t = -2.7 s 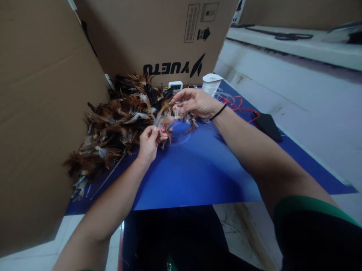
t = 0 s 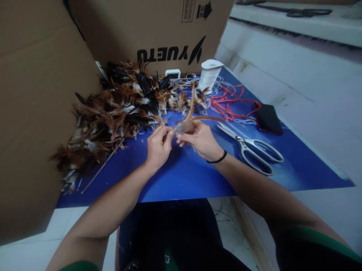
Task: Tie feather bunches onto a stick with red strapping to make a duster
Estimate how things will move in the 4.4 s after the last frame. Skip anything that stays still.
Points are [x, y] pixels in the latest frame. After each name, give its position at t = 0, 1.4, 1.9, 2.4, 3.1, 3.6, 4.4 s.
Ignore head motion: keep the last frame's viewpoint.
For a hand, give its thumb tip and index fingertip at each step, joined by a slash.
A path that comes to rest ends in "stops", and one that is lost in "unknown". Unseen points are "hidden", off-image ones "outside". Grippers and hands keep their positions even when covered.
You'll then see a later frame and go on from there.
small brown feather bunch: [186, 123] [164, 118] [172, 121] [183, 123] [185, 120] [186, 120] [183, 126]
left hand: [174, 131]/[174, 136] [165, 122]/[161, 132] [171, 126]/[168, 134] [177, 131]/[175, 140] [181, 135]/[180, 139] [180, 134]/[179, 139] [183, 136]/[178, 144]
right hand: [175, 135]/[183, 127] [200, 117]/[198, 114] [173, 138]/[175, 135] [177, 133]/[181, 136] [181, 130]/[186, 137] [182, 130]/[184, 137] [179, 137]/[182, 139]

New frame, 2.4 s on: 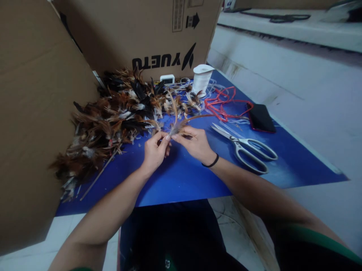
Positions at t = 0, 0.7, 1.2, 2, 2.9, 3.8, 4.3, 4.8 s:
small brown feather bunch: [176, 126] [178, 124] [179, 124] [177, 130] [134, 101] [139, 107] [141, 109] [144, 111]
long reddish-brown feather: hidden hidden hidden hidden [181, 125] [175, 132] stops
left hand: [171, 135]/[170, 143] [174, 138]/[174, 143] [173, 138]/[174, 142] [176, 140]/[173, 147] [139, 117]/[140, 121] [141, 118]/[143, 123] [143, 120]/[146, 125] [145, 121]/[148, 126]
right hand: [171, 136]/[176, 140] [174, 133]/[180, 140] [175, 133]/[178, 140] [172, 141]/[176, 142] [190, 125]/[186, 121] [185, 106]/[186, 106] [187, 106]/[189, 107] [187, 100]/[190, 101]

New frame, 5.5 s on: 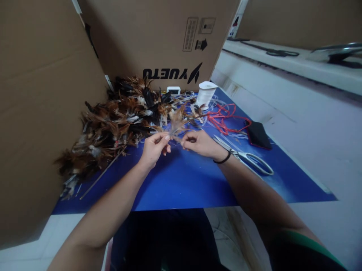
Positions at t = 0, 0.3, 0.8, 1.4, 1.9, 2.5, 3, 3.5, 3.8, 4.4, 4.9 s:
small brown feather bunch: [176, 126] [179, 133] [175, 130] [177, 133] [178, 133] [168, 127] [164, 123] [166, 122] [164, 124] [167, 128] [168, 129]
slim dark feather: hidden hidden hidden hidden hidden hidden hidden [192, 120] [203, 121] [191, 129] [192, 136]
left hand: [172, 136]/[171, 139] [175, 140]/[174, 143] [173, 138]/[172, 143] [176, 141]/[173, 144] [177, 142]/[174, 146] [169, 135]/[166, 141] [165, 133]/[163, 138] [165, 133]/[163, 138] [164, 132]/[162, 138] [167, 135]/[165, 143] [167, 135]/[167, 143]
right hand: [182, 144]/[183, 147] [183, 146]/[183, 151] [180, 139]/[180, 141] [182, 141]/[179, 143] [180, 143]/[179, 145] [193, 125]/[193, 126] [186, 131]/[182, 128] [190, 125]/[186, 127] [193, 122]/[194, 121] [180, 131]/[182, 130] [175, 139]/[174, 139]

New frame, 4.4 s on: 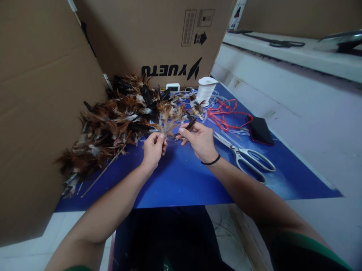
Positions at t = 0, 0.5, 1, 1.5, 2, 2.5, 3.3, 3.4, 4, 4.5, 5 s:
small brown feather bunch: [165, 126] [167, 126] [169, 128] [173, 128] [180, 130] [180, 132] [187, 110] [190, 104] [196, 108] stops
red strapping: [227, 116] [227, 116] [227, 116] [227, 116] [227, 116] [227, 116] [227, 116] [227, 116] [220, 115] [220, 116] [227, 106]
slim dark feather: [189, 126] [191, 133] [191, 133] [192, 134] hidden hidden hidden hidden hidden hidden hidden
left hand: [166, 132]/[164, 141] [166, 133]/[165, 141] [170, 133]/[168, 142] [172, 136]/[170, 144] [172, 137]/[172, 144] [177, 140]/[174, 149] [185, 124]/[182, 127] [189, 118]/[185, 120] [196, 117]/[193, 122] stops
right hand: [178, 128]/[181, 127] [173, 137]/[173, 136] [175, 135]/[174, 135] [176, 134]/[174, 136] [172, 136]/[175, 143] [172, 138]/[181, 146] [198, 129]/[195, 123] [216, 121]/[211, 117] [226, 108]/[222, 108] [224, 105]/[224, 105] [234, 87]/[235, 90]

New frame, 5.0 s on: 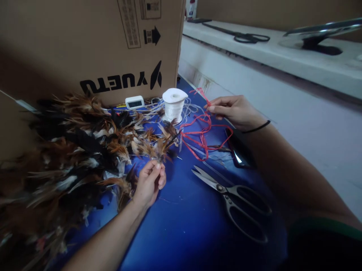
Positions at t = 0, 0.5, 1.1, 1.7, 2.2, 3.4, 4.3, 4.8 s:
small brown feather bunch: [161, 149] [157, 147] [150, 146] [152, 145] [156, 147] [152, 173] [107, 184] [58, 190]
red strapping: [202, 132] [192, 144] [195, 147] [199, 146] [201, 148] [210, 164] [200, 160] [190, 160]
left hand: [163, 164]/[163, 168] [159, 163]/[160, 166] [157, 158]/[155, 163] [160, 158]/[156, 163] [162, 160]/[158, 164] [152, 191]/[154, 191] [117, 198]/[121, 202] [75, 197]/[81, 201]
right hand: [206, 110]/[207, 110] [187, 144]/[191, 145] [178, 171]/[179, 173] [175, 169]/[175, 173] [177, 169]/[176, 170] [160, 200]/[165, 195] [188, 167]/[189, 165] [235, 140]/[223, 137]

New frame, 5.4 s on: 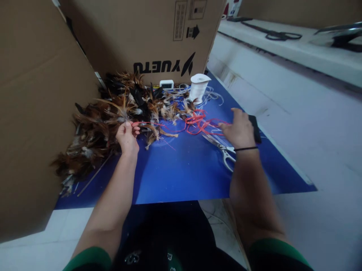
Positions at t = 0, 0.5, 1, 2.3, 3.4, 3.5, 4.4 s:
small brown feather bunch: [123, 112] [121, 110] [121, 109] [122, 109] [124, 108] [125, 109] [153, 116]
red strapping: [198, 123] [200, 126] [199, 125] [206, 122] [207, 124] stops
large silver scissors: [223, 150] [228, 153] [262, 174] [189, 148] [204, 136] [208, 142] [224, 153]
left hand: [129, 118]/[132, 123] [127, 116]/[130, 122] [127, 116]/[130, 122] [130, 116]/[132, 122] [133, 117]/[134, 123] [134, 117]/[136, 123] [157, 126]/[158, 132]
right hand: [220, 124]/[229, 111] [238, 168]/[234, 160] [268, 187]/[263, 168] [186, 138]/[181, 146] [195, 138]/[195, 140] [200, 148]/[205, 142] [171, 141]/[172, 130]

